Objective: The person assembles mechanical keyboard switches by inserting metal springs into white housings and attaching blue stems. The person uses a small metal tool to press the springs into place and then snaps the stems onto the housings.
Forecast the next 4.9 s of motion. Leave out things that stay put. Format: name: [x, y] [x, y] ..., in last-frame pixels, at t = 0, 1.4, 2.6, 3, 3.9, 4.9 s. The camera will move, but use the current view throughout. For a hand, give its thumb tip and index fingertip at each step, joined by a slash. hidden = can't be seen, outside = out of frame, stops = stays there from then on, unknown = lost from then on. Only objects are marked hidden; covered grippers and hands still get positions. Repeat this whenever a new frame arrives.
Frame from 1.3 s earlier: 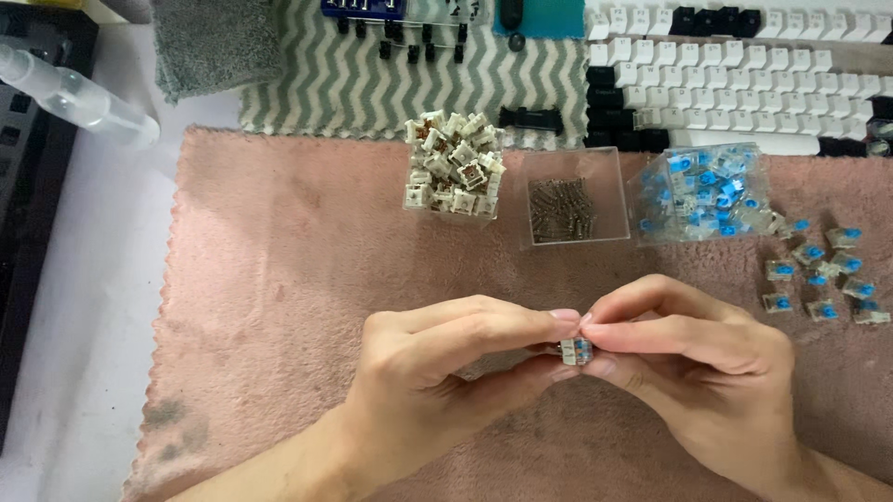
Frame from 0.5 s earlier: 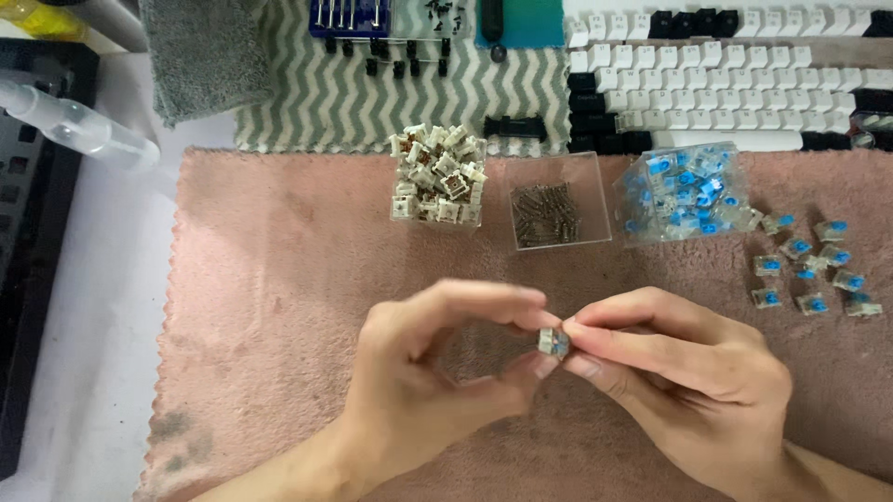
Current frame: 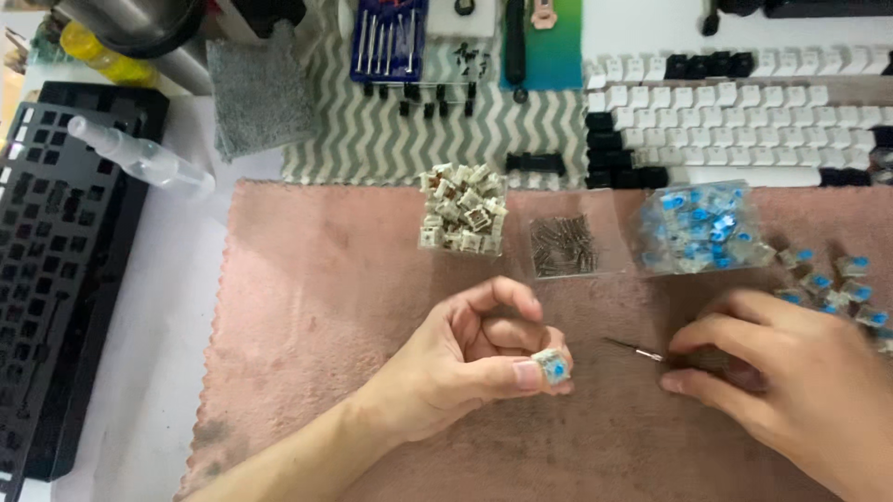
white switch housing with blue stem: [551, 367] [562, 361] [561, 379] [575, 387] stops
clear switch top housing: [555, 370] [566, 362] [563, 381] [579, 389] [592, 387] [591, 387]
small metal screwdriver: [661, 358] [632, 373] [619, 345] [602, 348] stops
left hand: [537, 373]/[537, 320] [547, 373]/[558, 347] [543, 391]/[553, 367] [559, 399]/[568, 368] [564, 408]/[568, 379] [568, 408]/[573, 378]
right hand: [667, 378]/[675, 354] [643, 390]/[627, 363] [621, 359]/[605, 334] [587, 417]/[590, 364] [598, 400]/[594, 369] [596, 403]/[594, 380]

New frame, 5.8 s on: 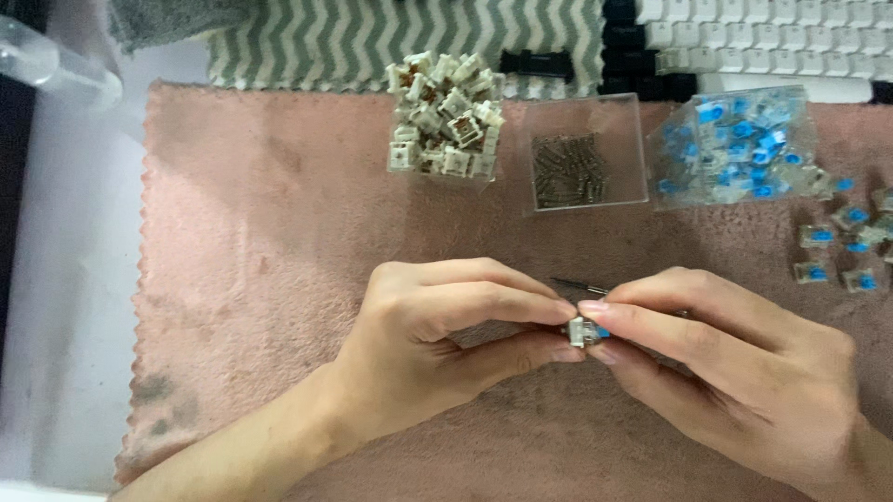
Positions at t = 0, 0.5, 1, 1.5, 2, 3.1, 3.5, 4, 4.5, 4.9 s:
white switch housing with blue stem: [580, 332] [579, 346] [588, 329] [582, 330] [586, 349] [585, 340] [583, 335] [583, 350] [588, 354] [587, 317]
clear switch top housing: [593, 332] [589, 346] [599, 330] [594, 336] [594, 353] [593, 343] [592, 337] [594, 349] [599, 353] [594, 320]
left hand: [572, 355]/[569, 321] [562, 364]/[566, 332] [581, 365]/[579, 313] [577, 364]/[584, 307] [568, 365]/[590, 332] [573, 367]/[581, 325] [573, 368]/[577, 324] [564, 367]/[583, 329] [571, 370]/[586, 335] [579, 342]/[589, 306]
right hand: [600, 351]/[586, 312] [593, 364]/[588, 325] [616, 363]/[604, 311] [617, 351]/[603, 320] [618, 359]/[601, 343] [602, 346]/[600, 337] [608, 344]/[602, 320] [599, 353]/[594, 329] [605, 362]/[605, 338] [596, 334]/[609, 308]

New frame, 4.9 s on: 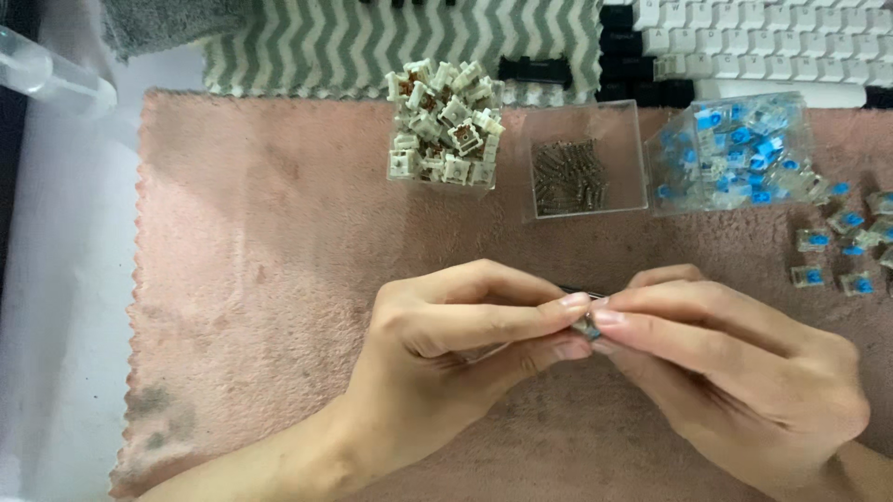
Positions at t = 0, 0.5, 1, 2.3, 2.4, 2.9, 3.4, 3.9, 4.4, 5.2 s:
white switch housing with blue stem: [585, 325] [585, 362] [596, 416] [594, 341] [594, 339] [597, 333] [594, 316] [586, 311] [593, 313] [578, 298]
clear switch top housing: [592, 328] [597, 362] [607, 413] [606, 343] [606, 341] [603, 335] [602, 317] [595, 314] [606, 315] [675, 279]
left hand: [577, 351]/[587, 315] [571, 367]/[575, 348] [541, 432]/[597, 404] [586, 385]/[593, 333] [583, 383]/[595, 331] [575, 332]/[595, 314] [568, 315]/[594, 268] [564, 304]/[599, 285] [566, 325]/[598, 286] [567, 302]/[596, 281]
right hand: [593, 342]/[606, 316] [609, 393]/[618, 365] [645, 466]/[618, 433] [605, 374]/[629, 351] [606, 379]/[624, 347] [590, 371]/[612, 347] [598, 337]/[623, 324] [596, 339]/[621, 314] [615, 340]/[668, 303] [702, 274]/[673, 266]

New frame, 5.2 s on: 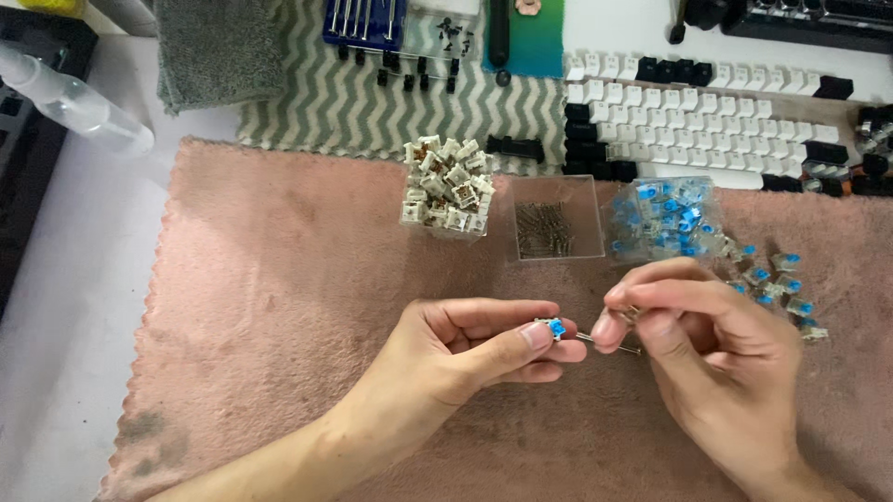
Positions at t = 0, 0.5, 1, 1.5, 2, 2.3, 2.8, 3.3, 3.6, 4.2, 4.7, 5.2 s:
white switch housing with blue stem: [553, 329] [553, 329] [556, 337] [556, 338] [561, 345] [560, 349] [559, 347] [558, 344] [558, 339] [566, 346] [567, 359] [570, 361]
clear switch top housing: [628, 315] [617, 333] [601, 343] [614, 330] [580, 355] [572, 355] [573, 352] [571, 345] [569, 340] [577, 344] [578, 359] [581, 360]
left hand: [544, 331]/[566, 317] [544, 334]/[565, 316] [547, 341]/[568, 321] [543, 340]/[570, 323] [547, 351]/[570, 325] [547, 351]/[571, 328] [548, 348]/[573, 326] [544, 347]/[571, 323] [544, 347]/[568, 319] [558, 376]/[562, 337] [561, 369]/[568, 346] [560, 372]/[569, 343]
right hand: [648, 311]/[626, 305] [597, 346]/[615, 308] [592, 356]/[597, 319] [606, 346]/[621, 316] [576, 367]/[584, 338] [573, 365]/[570, 340] [578, 365]/[577, 334] [576, 361]/[571, 333] [573, 362]/[573, 326] [585, 360]/[587, 334] [594, 372]/[588, 350] [596, 373]/[588, 350]

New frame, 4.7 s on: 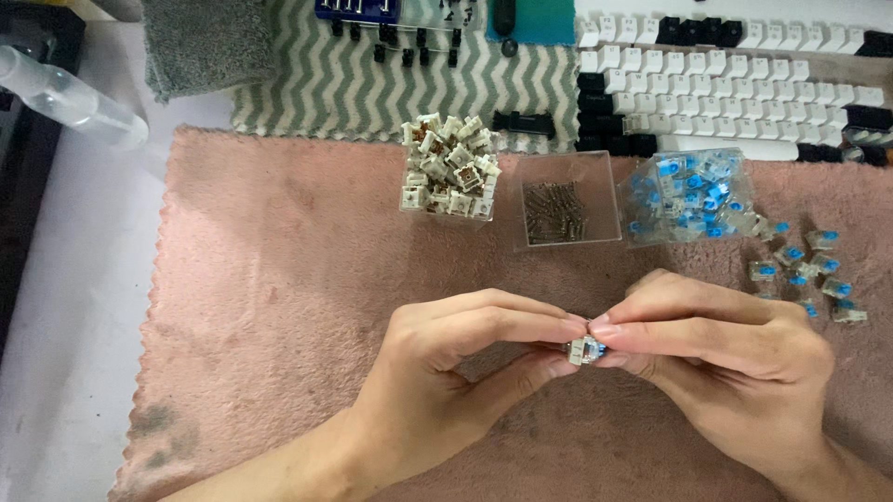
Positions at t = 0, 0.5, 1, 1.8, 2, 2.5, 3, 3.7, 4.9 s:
white switch housing with blue stem: [579, 350] [582, 353] [581, 353] [582, 368] [580, 363] [577, 369] [576, 377] [575, 365] [574, 365]
clear switch top housing: [592, 350] [595, 351] [594, 354] [593, 373] [591, 368] [587, 370] [587, 380] [586, 370] [583, 368]
left hand: [572, 363]/[580, 338] [572, 365]/[581, 335] [574, 366]/[582, 335] [573, 380]/[590, 354] [572, 379]/[590, 353] [568, 382]/[580, 354] [558, 382]/[581, 360] stops
right hand: [609, 363]/[602, 340] [611, 364]/[602, 340] [603, 369]/[604, 341] [604, 384]/[603, 368] [610, 378]/[596, 359] [603, 380]/[596, 360] [601, 378]/[593, 365] [596, 380]/[591, 354] [594, 374]/[586, 358]

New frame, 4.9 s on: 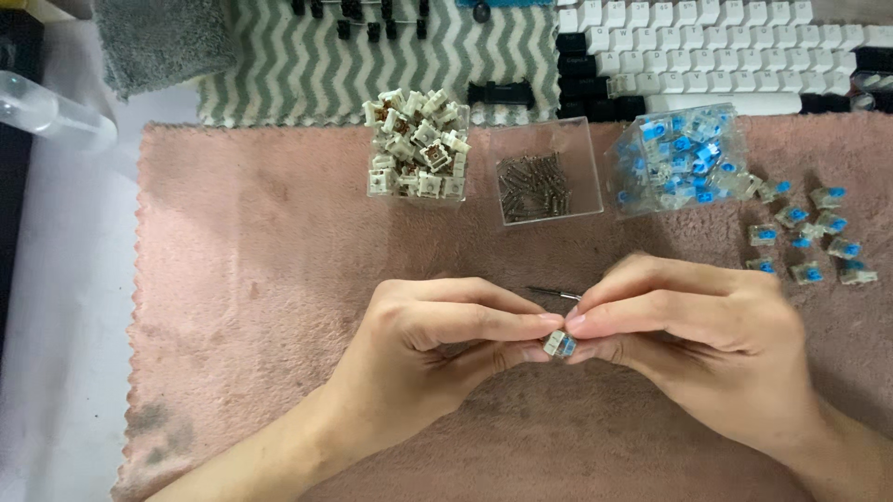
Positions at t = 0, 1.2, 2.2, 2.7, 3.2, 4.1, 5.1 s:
white switch housing with blue stem: [555, 343] [545, 327] [544, 306] [544, 330] [548, 322] [546, 341] [554, 328]
clear switch top housing: [565, 346] [556, 327] [554, 306] [552, 328] [559, 323] [553, 340] [560, 319]
left hand: [541, 354]/[558, 334] [542, 354]/[547, 325] [537, 331]/[540, 302] [533, 344]/[542, 331] [544, 339]/[547, 313] [537, 354]/[538, 339] [549, 347]/[546, 317]
right hand: [578, 351]/[569, 335] [565, 339]/[554, 321] [561, 322]/[563, 299] [564, 342]/[556, 322] [571, 332]/[571, 314] [561, 353]/[559, 333] [573, 339]/[550, 309]

